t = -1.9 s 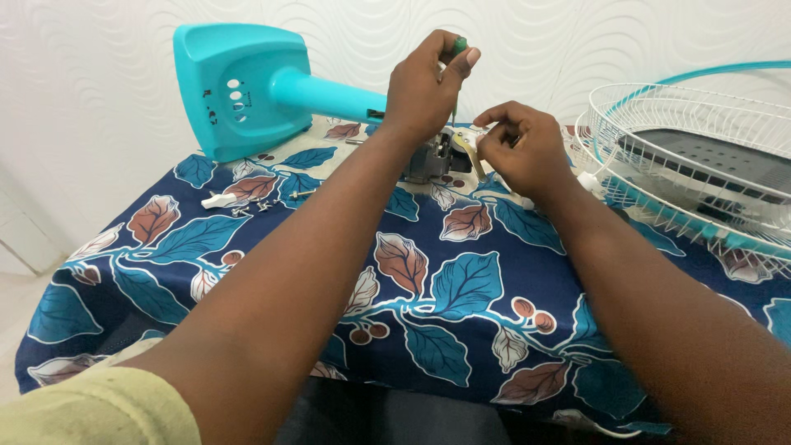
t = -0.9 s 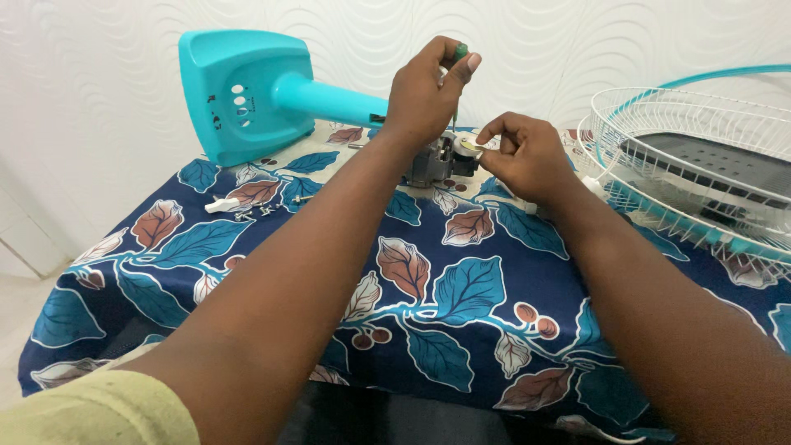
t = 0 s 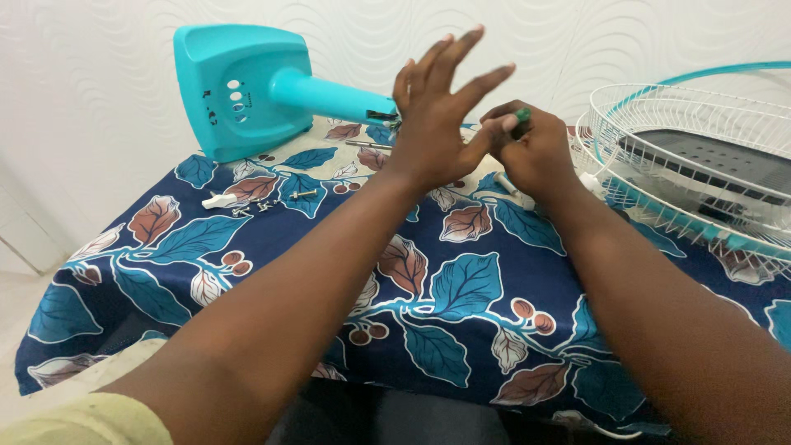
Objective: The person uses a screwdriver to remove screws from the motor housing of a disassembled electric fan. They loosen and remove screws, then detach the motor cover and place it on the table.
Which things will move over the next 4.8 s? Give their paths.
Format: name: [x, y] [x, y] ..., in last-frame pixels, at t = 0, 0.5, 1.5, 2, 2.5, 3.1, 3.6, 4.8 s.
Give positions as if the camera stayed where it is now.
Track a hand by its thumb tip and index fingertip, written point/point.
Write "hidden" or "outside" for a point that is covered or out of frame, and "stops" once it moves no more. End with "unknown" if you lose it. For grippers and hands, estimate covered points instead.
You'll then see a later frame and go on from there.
green-handled screwdriver: [520, 117] [509, 130] [513, 134] [493, 138] [486, 143] [499, 136] [487, 145] [493, 140]
grey and black fan motor: [439, 155] [442, 152] [432, 148] [432, 145] [427, 137] stops
turquoise fan base: [257, 91] [257, 91] [262, 93] [262, 93] [281, 97] [280, 97] [280, 100] [267, 94]
left hand: [506, 121]/[508, 75] [435, 124]/[414, 65] [431, 124]/[388, 118] [441, 177]/[385, 108] [427, 138]/[379, 107] [423, 132]/[382, 119] [421, 126]/[389, 119] [439, 162]/[406, 117]
right hand: [490, 124]/[485, 125] [483, 135]/[489, 133] [490, 135]/[504, 125] [474, 162]/[485, 127] [455, 166]/[482, 128] [476, 128]/[481, 125] [455, 143]/[470, 144] [469, 146]/[484, 129]

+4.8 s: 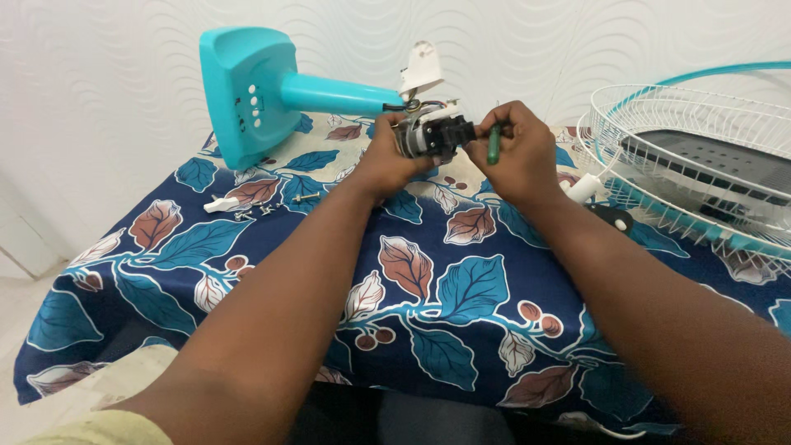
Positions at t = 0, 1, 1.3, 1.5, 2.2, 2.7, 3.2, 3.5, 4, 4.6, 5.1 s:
green-handled screwdriver: [494, 140] [490, 130] [482, 138] [479, 141] [486, 140] [483, 142] [482, 140] [482, 143] stops
left hand: [440, 161]/[406, 117] [436, 134]/[417, 136] [427, 134]/[408, 142] [426, 133]/[409, 149] [447, 131]/[429, 149] [442, 142]/[421, 163] [430, 161]/[418, 167] [431, 168]/[419, 170] stops
right hand: [470, 145]/[485, 128] [458, 153]/[479, 120] [448, 165]/[468, 128] [445, 165]/[465, 130] [458, 157]/[475, 128] [456, 159]/[470, 128] [456, 156]/[467, 130] [455, 156]/[469, 133] [455, 157]/[468, 135] [451, 161]/[462, 142] [451, 161]/[461, 142]

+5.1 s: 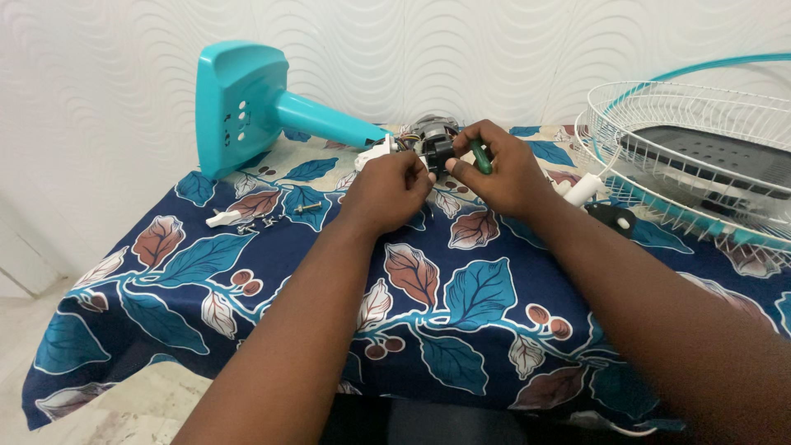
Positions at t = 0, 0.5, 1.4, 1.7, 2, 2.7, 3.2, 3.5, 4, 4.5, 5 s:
left hand: [431, 178]/[419, 181] [432, 178]/[420, 180] [409, 182]/[399, 183] [387, 186]/[383, 187] [341, 189]/[336, 181] [256, 221]/[268, 210] [262, 222]/[264, 214] [274, 194]/[276, 192] [413, 154]/[416, 147] [436, 155]/[436, 149] [450, 144]/[447, 133]
right hand: [451, 168]/[459, 148] [452, 169]/[459, 150] [448, 179]/[458, 144] [450, 178]/[460, 144] [449, 178]/[457, 145] [449, 180]/[457, 147] [449, 180]/[458, 145] [448, 177]/[458, 145] [441, 177]/[456, 154] [462, 167]/[471, 152] [462, 150]/[465, 136]

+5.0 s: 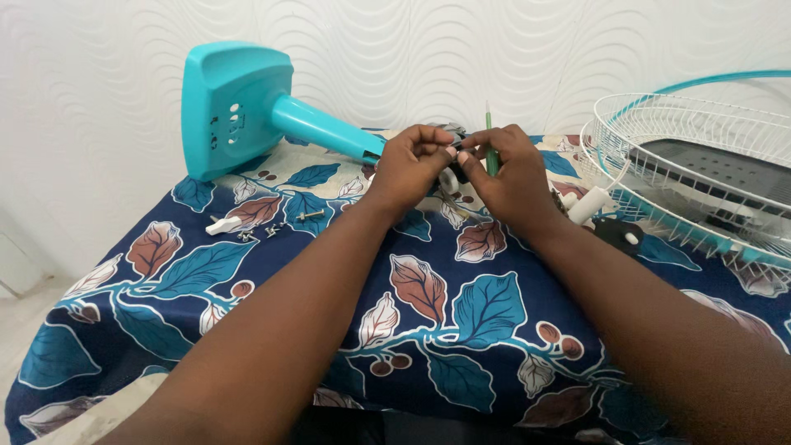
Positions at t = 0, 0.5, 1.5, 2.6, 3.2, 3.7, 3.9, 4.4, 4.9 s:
left hand: [452, 150]/[449, 140] [452, 149]/[454, 146] [448, 157]/[444, 151] [445, 153]/[437, 154] [448, 151]/[444, 155] stops

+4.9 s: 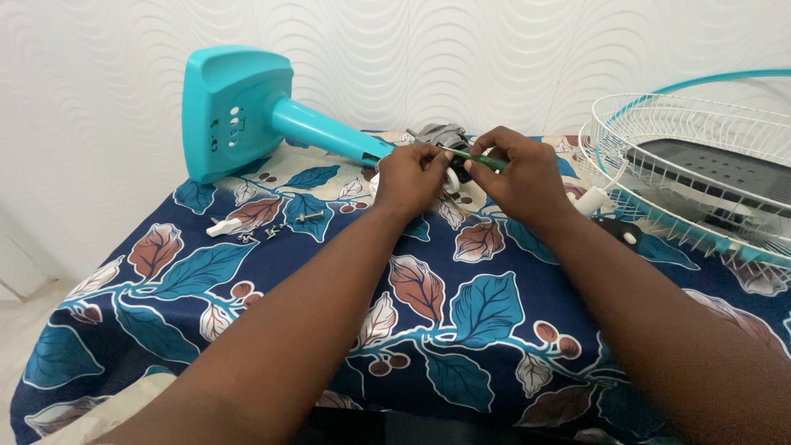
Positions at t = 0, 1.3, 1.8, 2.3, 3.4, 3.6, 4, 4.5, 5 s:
right hand: [468, 165]/[480, 152] [475, 164]/[493, 165] [477, 168]/[487, 158] [478, 173]/[485, 154] [470, 150]/[501, 167] [468, 151]/[484, 144] [471, 154]/[495, 158] [467, 162]/[481, 152] [469, 153]/[487, 149]

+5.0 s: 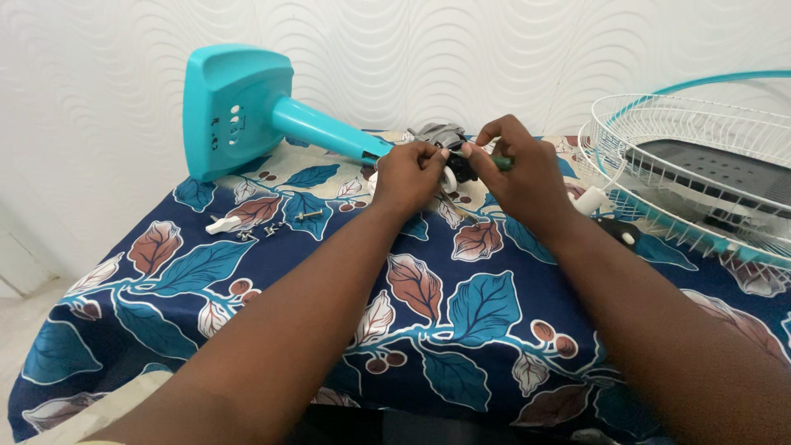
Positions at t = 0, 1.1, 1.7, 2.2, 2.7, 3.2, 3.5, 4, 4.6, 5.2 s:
right hand: [468, 151]/[486, 148] [469, 153]/[486, 153] [464, 158]/[481, 150] [472, 144]/[495, 154] [471, 155]/[487, 155] [466, 154]/[481, 152] [468, 154]/[480, 148] [466, 148]/[487, 149] [470, 150]/[498, 171] [467, 153]/[482, 145]

